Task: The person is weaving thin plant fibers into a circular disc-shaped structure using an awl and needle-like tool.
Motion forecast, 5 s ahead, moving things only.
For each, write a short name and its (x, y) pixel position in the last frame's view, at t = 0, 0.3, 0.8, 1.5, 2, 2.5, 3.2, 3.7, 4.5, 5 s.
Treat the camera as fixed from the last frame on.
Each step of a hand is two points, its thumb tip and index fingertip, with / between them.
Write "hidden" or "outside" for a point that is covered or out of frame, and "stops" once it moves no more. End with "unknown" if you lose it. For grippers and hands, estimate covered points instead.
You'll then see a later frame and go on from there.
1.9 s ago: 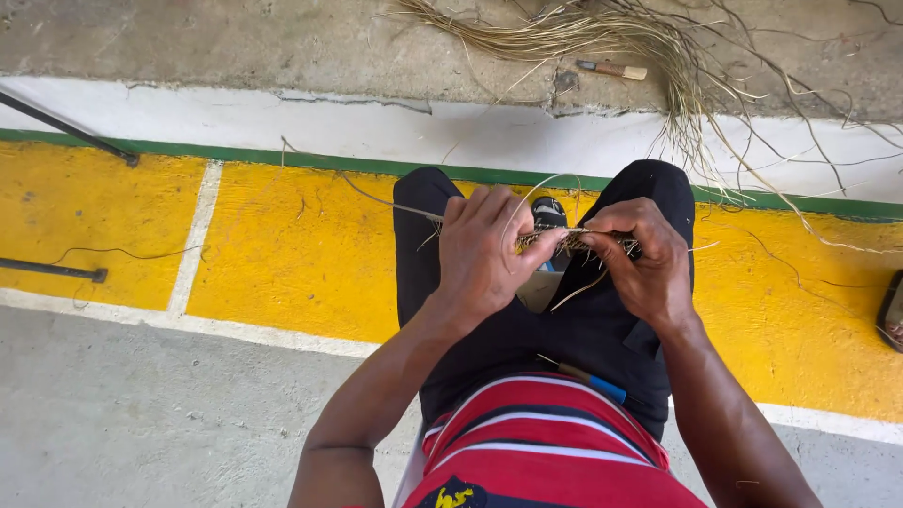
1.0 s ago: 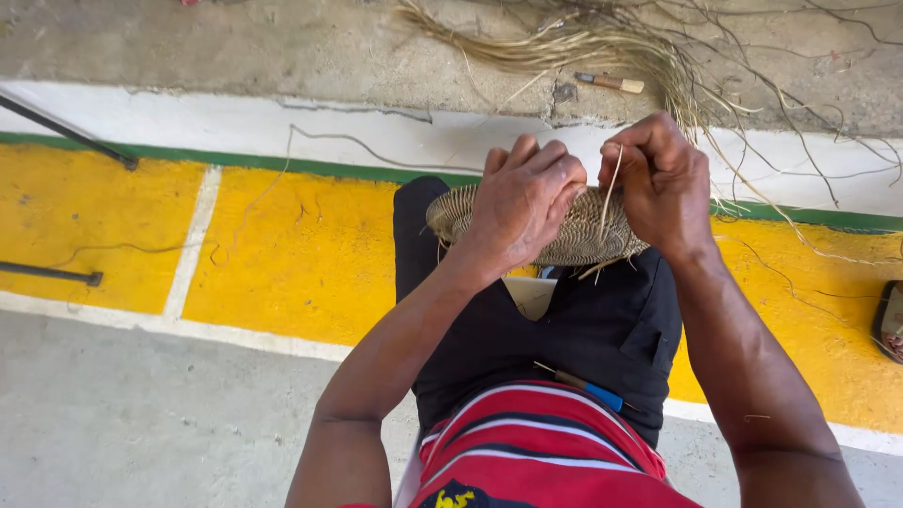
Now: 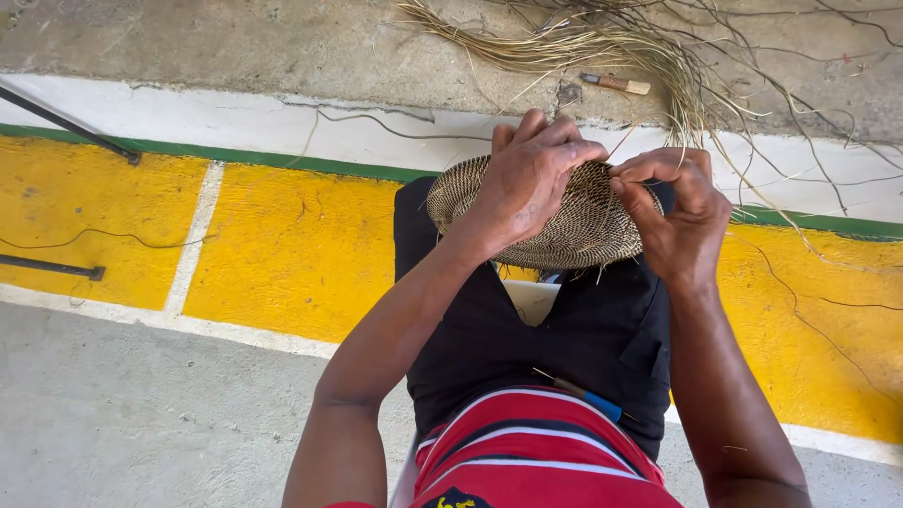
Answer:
thin pale weaving strand: (681, 158) (681, 157) (654, 170) (638, 179) (610, 143) (601, 147) (628, 117) (651, 101) (615, 167) (603, 149)
right hand: (616, 181)/(632, 177) (609, 183)/(625, 179) (597, 194)/(605, 183) (630, 163)/(627, 152) (635, 119)/(624, 131) (603, 110)/(602, 127) (723, 71)/(706, 63) (611, 156)/(628, 143) (615, 150)/(608, 135) (659, 56)/(652, 69)

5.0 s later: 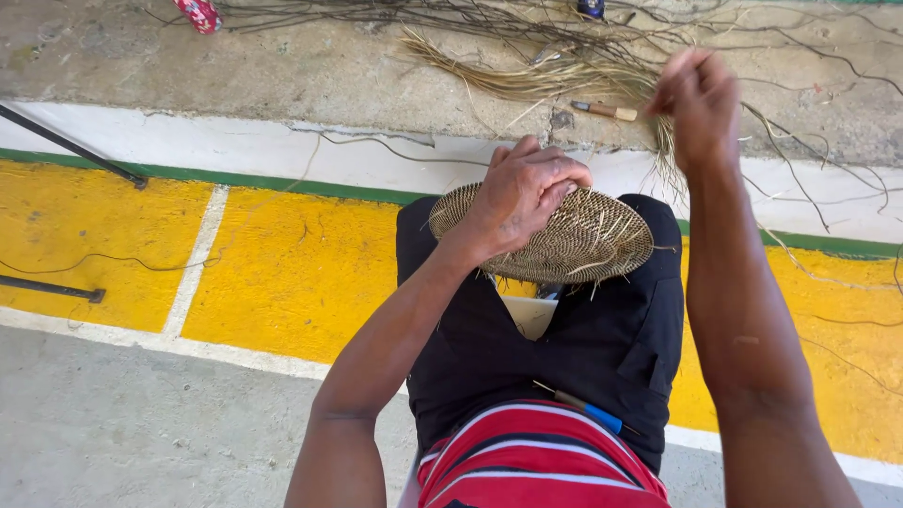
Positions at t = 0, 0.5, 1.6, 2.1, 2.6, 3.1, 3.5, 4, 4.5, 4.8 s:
thin pale weaving strand: (596, 176) (586, 162) (623, 145) (609, 186) (594, 181) (579, 164) (577, 161) (615, 156) (612, 158) (591, 181)
left hand: (573, 190)/(586, 185) (577, 190)/(588, 186) (560, 184)/(583, 177) (564, 190)/(587, 177) (560, 205)/(585, 197) (563, 187)/(564, 181) (557, 180)/(565, 174) (551, 183)/(571, 173) (554, 180)/(572, 168) (555, 183)/(577, 169)
right hand: (645, 92)/(639, 104) (602, 93)/(615, 124) (599, 193)/(610, 183) (589, 198)/(594, 185) (620, 128)/(613, 142) (583, 116)/(594, 145) (607, 86)/(610, 114) (590, 190)/(597, 176) (584, 184)/(592, 176) (576, 200)/(577, 186)

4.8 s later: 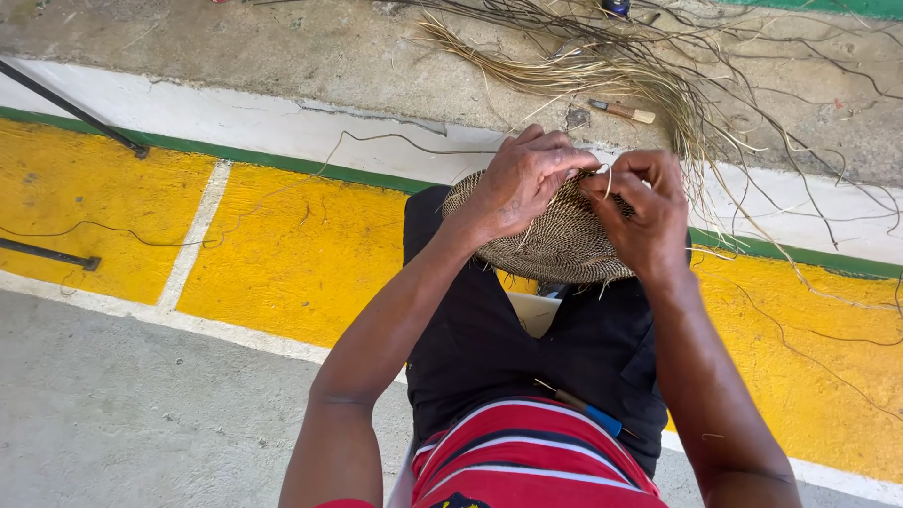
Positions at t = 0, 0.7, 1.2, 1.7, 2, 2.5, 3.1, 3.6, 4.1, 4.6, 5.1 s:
thin pale weaving strand: (610, 179) (617, 141) (593, 154) (607, 156) (633, 152) (617, 165) (585, 169) (582, 161) (594, 165) (608, 170) (595, 181)
left hand: (571, 179)/(595, 166) (575, 186)/(598, 180) (575, 178)/(597, 172) (568, 175)/(587, 166) (571, 174)/(592, 164) (566, 173)/(594, 163) (565, 192)/(595, 174) (563, 181)/(570, 175) (562, 182)/(585, 169) stops
right hand: (592, 198)/(594, 183) (664, 83)/(655, 94) (611, 94)/(628, 128) (652, 210)/(637, 191) (604, 188)/(614, 174) (594, 185)/(604, 176) (605, 152)/(595, 153) (586, 124)/(607, 151) (634, 189)/(623, 190) (598, 193)/(607, 180) (589, 189)/(593, 182)

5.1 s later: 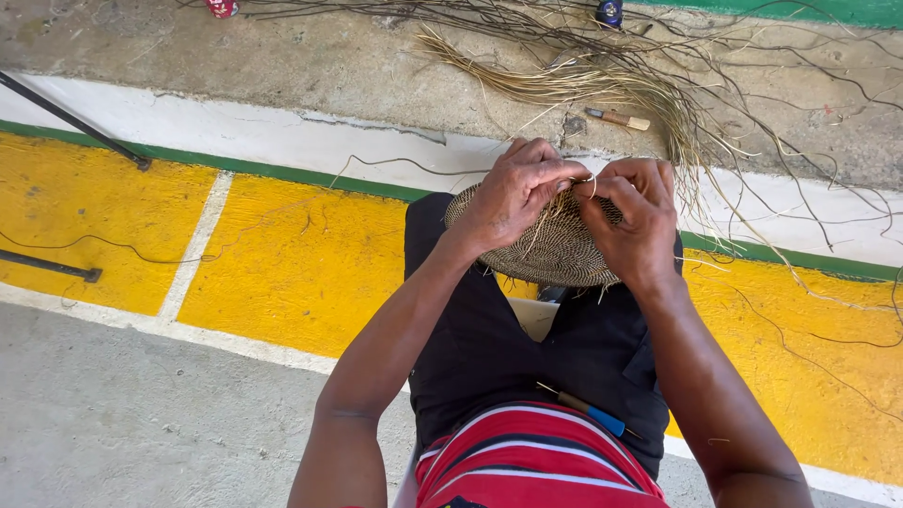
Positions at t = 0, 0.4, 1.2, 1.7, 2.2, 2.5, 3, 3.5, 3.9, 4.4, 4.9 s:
round woven fiber disc: (553, 233) (557, 239) (557, 225) (579, 237) (548, 228) (553, 248) (561, 291) (572, 298) (564, 290) (559, 284) (557, 269)
thin pale weaving strand: (594, 186) (580, 181) (582, 128) (594, 150) (608, 174) (616, 189) (633, 286) (636, 291) (642, 265) (609, 235) (599, 230)
left hand: (565, 186)/(585, 170) (566, 194)/(589, 178) (567, 164)/(559, 158) (581, 163)/(574, 161) (564, 173)/(558, 169) (577, 250)/(577, 233) (543, 307)/(523, 294) (571, 314)/(541, 285) (597, 305)/(558, 292) (601, 279)/(566, 267) (586, 243)/(585, 234)
right hand: (587, 194)/(592, 187) (588, 178)/(574, 170) outside (662, 409)/(663, 375) (680, 351)/(705, 310) (620, 278)/(642, 247) (611, 331)/(615, 315) (615, 332)/(616, 320) (616, 313)/(620, 300) (615, 288)/(616, 273) (614, 219)/(609, 221)

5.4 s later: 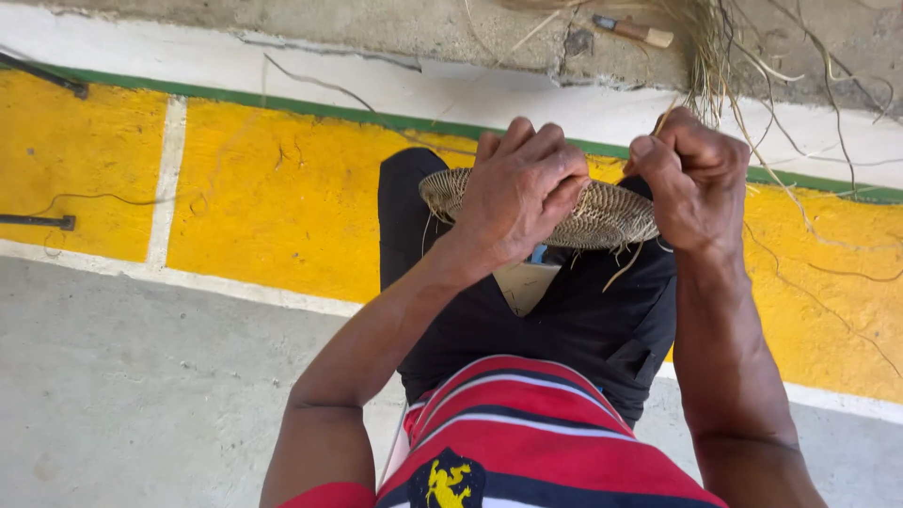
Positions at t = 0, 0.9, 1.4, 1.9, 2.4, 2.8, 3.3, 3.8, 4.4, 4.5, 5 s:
thin pale weaving strand: (657, 127) (642, 179) (645, 177) (625, 183) (631, 174) (623, 165) (602, 201) (620, 176) (612, 187) (611, 186) (616, 156)
left hand: (579, 184)/(576, 174) (570, 180)/(610, 163) (568, 174)/(608, 160) (572, 175)/(610, 160) (573, 174)/(611, 159) (570, 185)/(617, 172) (566, 184)/(611, 170) (570, 177)/(610, 160) stops
right hand: (642, 132)/(645, 173) (617, 191)/(639, 185) (624, 185)/(642, 181) (594, 179)/(612, 176) (600, 178)/(614, 175) (634, 175)/(626, 158) (624, 228)/(614, 202) (621, 193)/(641, 180) (612, 197)/(631, 181) (610, 198)/(630, 182) (592, 190)/(613, 182)

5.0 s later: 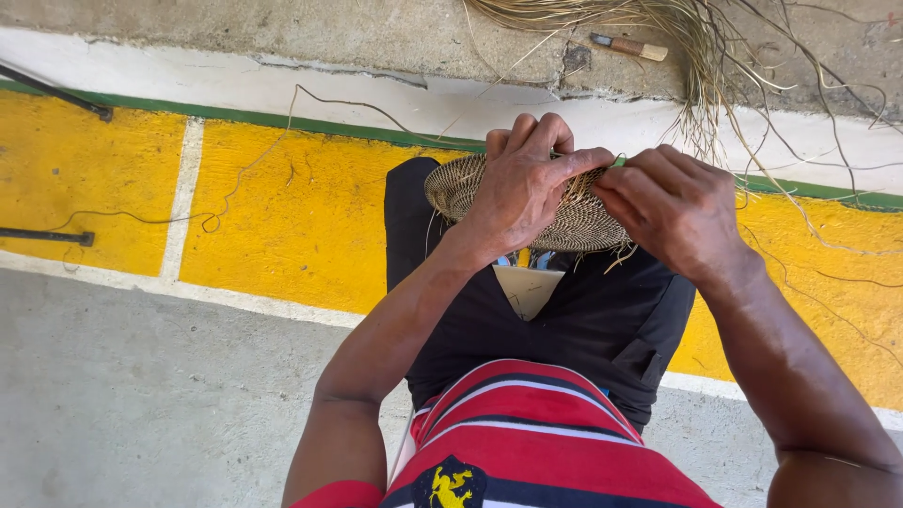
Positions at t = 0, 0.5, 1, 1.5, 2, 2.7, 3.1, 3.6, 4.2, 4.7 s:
round woven fiber disc: (545, 202) (557, 206) (561, 213) (563, 207) (554, 207) (544, 204) (546, 205) (557, 216) (556, 209) (552, 209)
thin pale weaving strand: (618, 159) (601, 176) (604, 165) (607, 154) (603, 177) (606, 174) (605, 168) (603, 160) (601, 151) (601, 190)
left hand: (572, 180)/(611, 162) (569, 188)/(612, 164) (562, 198)/(615, 180) (576, 177)/(592, 166) (580, 181)/(601, 167) (578, 175)/(609, 161) (577, 177)/(614, 160) (577, 196)/(615, 181) (580, 178)/(585, 169) (572, 179)/(603, 167)
right hand: (595, 193)/(615, 185) (602, 187)/(624, 179) (605, 189)/(585, 173) (619, 144)/(611, 139) (630, 173)/(618, 176) (606, 189)/(629, 182) (595, 188)/(618, 172) (607, 179)/(593, 167) (610, 130)/(604, 155) (623, 198)/(610, 180)

